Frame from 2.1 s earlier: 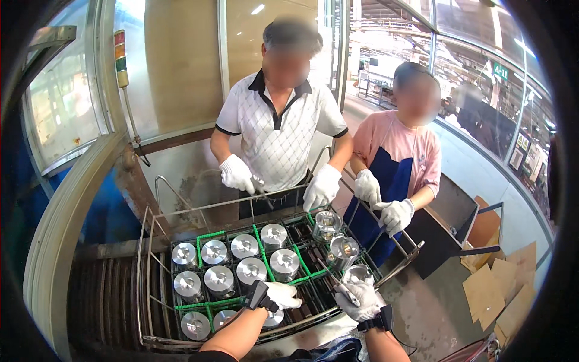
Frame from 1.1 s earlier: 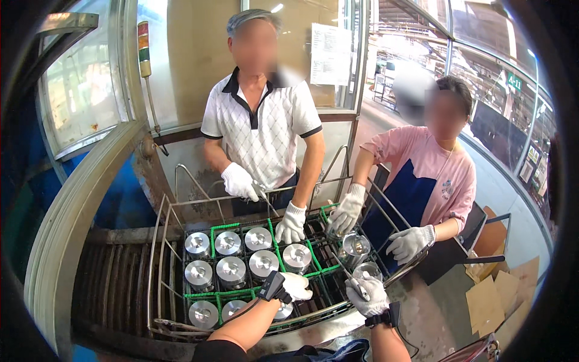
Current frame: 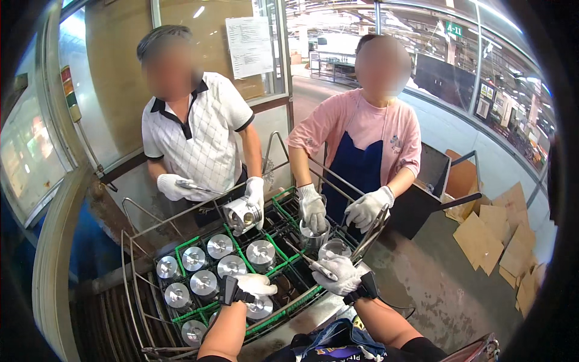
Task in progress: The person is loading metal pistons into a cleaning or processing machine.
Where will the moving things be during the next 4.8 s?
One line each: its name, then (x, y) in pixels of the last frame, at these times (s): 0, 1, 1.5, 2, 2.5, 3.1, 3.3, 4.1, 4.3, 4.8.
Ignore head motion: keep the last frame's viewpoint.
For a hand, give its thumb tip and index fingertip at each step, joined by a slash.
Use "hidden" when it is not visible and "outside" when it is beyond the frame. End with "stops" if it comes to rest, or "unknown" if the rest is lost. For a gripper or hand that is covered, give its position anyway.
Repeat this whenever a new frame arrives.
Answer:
thin metal hand file: (317, 266) (310, 267) (316, 265) (317, 269) (325, 277) (335, 289) (331, 270) (341, 277) (340, 280) (345, 262)
silver metal piston: (259, 307) (259, 307) (258, 305) (258, 307) (274, 278) (258, 244) (250, 250) (274, 264) (290, 263) (321, 237)
left hand: (278, 290)/(260, 293) (258, 300)/(253, 295) (260, 307)/(257, 301) (258, 302)/(256, 300) (252, 274)/(242, 256) (238, 256)/(238, 247) (238, 259)/(239, 250) (260, 259)/(259, 255) (274, 254)/(274, 250) (314, 242)/(314, 236)
right hand: (317, 276)/(315, 268) (316, 277)/(314, 269) (320, 277)/(320, 273) (318, 278)/(316, 269) (323, 292)/(316, 287) (330, 304)/(324, 287) (329, 293)/(323, 287) (335, 296)/(330, 284) (344, 292)/(341, 291) (335, 273)/(346, 275)

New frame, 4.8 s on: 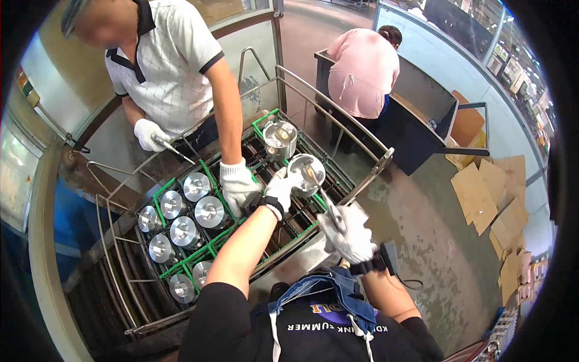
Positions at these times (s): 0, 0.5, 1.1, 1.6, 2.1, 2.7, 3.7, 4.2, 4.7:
thin metal hand file: (331, 210) (310, 210) (296, 219) (294, 219) (300, 211) (315, 219) (378, 258) (334, 258) (344, 242)
silver metal piston: (210, 213) (210, 213) (223, 219) (223, 218) (213, 211) (235, 200) (251, 198) (260, 211) (269, 195)
left hand: (299, 176)/(299, 168) (207, 198)/(194, 188) (222, 210)/(212, 205) (222, 212)/(219, 208) (208, 202)/(198, 191) (209, 199)/(226, 183) (207, 197)/(226, 186) (247, 205)/(244, 194) (244, 197)/(242, 195)
right hand: (319, 224)/(333, 225) (309, 221)/(316, 224) (299, 234)/(298, 223) (296, 233)/(296, 223) (300, 226)/(295, 218) (322, 244)/(316, 226) (374, 273)/(374, 267) (333, 270)/(332, 262) (332, 256)/(334, 250)

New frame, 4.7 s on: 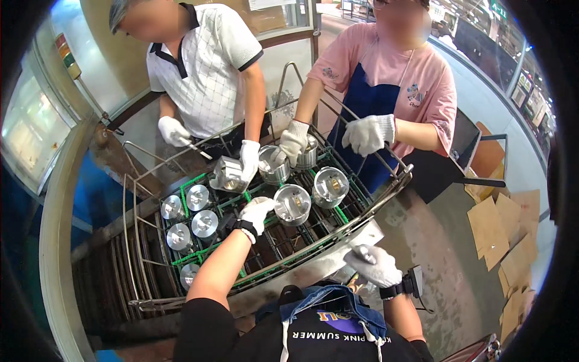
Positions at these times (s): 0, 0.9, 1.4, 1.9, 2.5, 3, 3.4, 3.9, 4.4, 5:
thin metal hand file: (360, 252) (324, 247) (332, 245) (326, 253) (348, 251) (352, 235) (352, 247) (348, 253) (339, 252) (342, 263)
silver metal piston: (205, 224) (207, 232) (207, 232) (224, 218) (292, 185) (287, 199) (289, 196) (324, 184) stops
left hand: (271, 201)/(269, 199) (214, 229)/(201, 215) (208, 232)/(203, 221) (220, 218)/(220, 198) (264, 180)/(283, 171) (275, 190)/(290, 178) (262, 189)/(271, 184) (320, 182)/(325, 168) (265, 200)/(265, 199) (221, 276)/(206, 266)
right hand: (347, 264)/(350, 259) (327, 260)/(334, 261) (329, 260)/(338, 259) (329, 264)/(325, 250) (359, 264)/(352, 247) (363, 254)/(354, 240) (361, 266)/(354, 254) (349, 265)/(353, 260) (345, 265)/(349, 265) (344, 276)/(349, 270)

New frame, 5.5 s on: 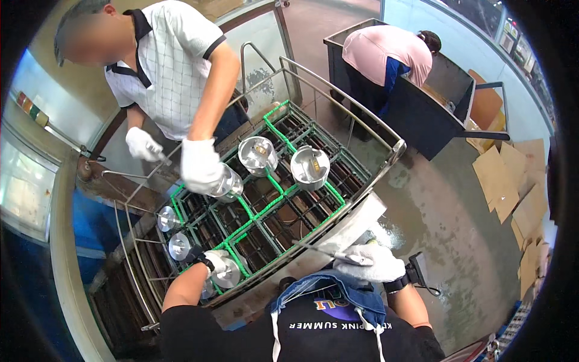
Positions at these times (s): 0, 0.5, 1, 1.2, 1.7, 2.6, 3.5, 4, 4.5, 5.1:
thin metal hand file: (337, 255) (330, 236) (334, 228) (339, 217) (345, 198) (312, 208) (323, 244) (327, 248) (306, 265) (333, 218)
silver metal piston: (225, 271) (238, 217) (239, 216) (244, 228) (262, 195) (278, 192) stops
silver metal piston: (207, 288) (207, 288) (207, 288) (207, 288) (203, 283) (200, 279) hidden hidden (208, 216) (232, 225)
left hand: (226, 273)/(226, 255) (225, 219)/(225, 203) (216, 215)/(230, 199) (220, 223)/(232, 211) (247, 189)/(249, 175) (204, 273)/(199, 269) (268, 212)/(263, 203) (265, 209)/(262, 201) (193, 217)/(192, 202) (207, 221)/(229, 201)
right hand: (345, 264)/(345, 257) (335, 254)/(332, 241) (349, 248)/(339, 236) (351, 246)/(343, 237) (337, 214)/(334, 202) (314, 232)/(320, 229) (328, 260)/(331, 251) (321, 268)/(322, 250) (321, 276)/(311, 262) (339, 244)/(327, 230)

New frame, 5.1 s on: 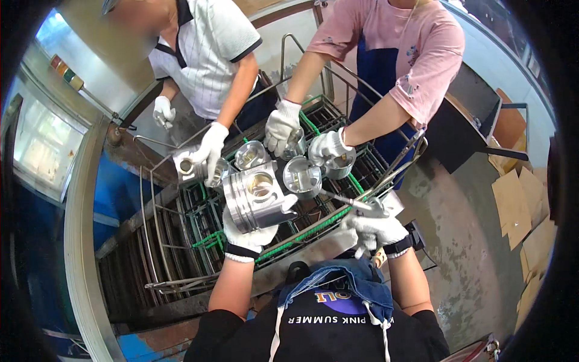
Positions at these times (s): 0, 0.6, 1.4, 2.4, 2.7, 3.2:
thin metal hand file: (351, 202) (340, 231) (317, 222) (257, 226) (368, 195) (343, 223)
silver metal piston: (256, 196) (241, 192) (266, 196) stops
left hand: (233, 190)/(256, 174) (207, 196)/(222, 183) (251, 199)/(243, 189) (248, 245)/(244, 260) (245, 244)/(243, 258) (321, 304)/(310, 296)
right hand: (354, 226)/(344, 214) (347, 243)/(342, 231) (329, 234)/(333, 231) (263, 233)/(276, 225) (366, 208)/(377, 206) (347, 236)/(352, 232)

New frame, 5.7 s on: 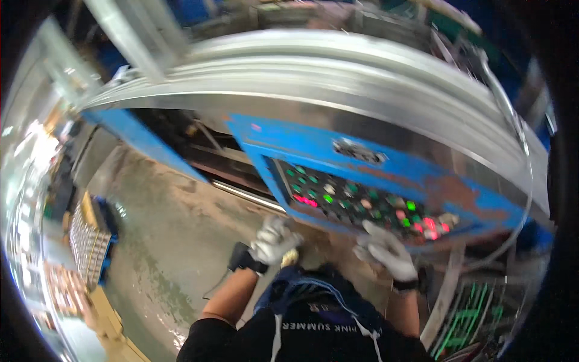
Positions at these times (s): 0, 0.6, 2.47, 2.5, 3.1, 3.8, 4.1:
left hand: (290, 237)/(286, 224) (307, 198)/(300, 199) (309, 191)/(297, 195) (309, 192)/(299, 195) (319, 194)/(315, 194) (320, 196)/(314, 197) (311, 198)/(305, 200)
right hand: (373, 248)/(368, 227) (352, 196)/(327, 195) (382, 324)/(379, 309) (380, 305)/(382, 285) (309, 209)/(309, 194) (313, 196)/(311, 190) (308, 195)/(304, 187)

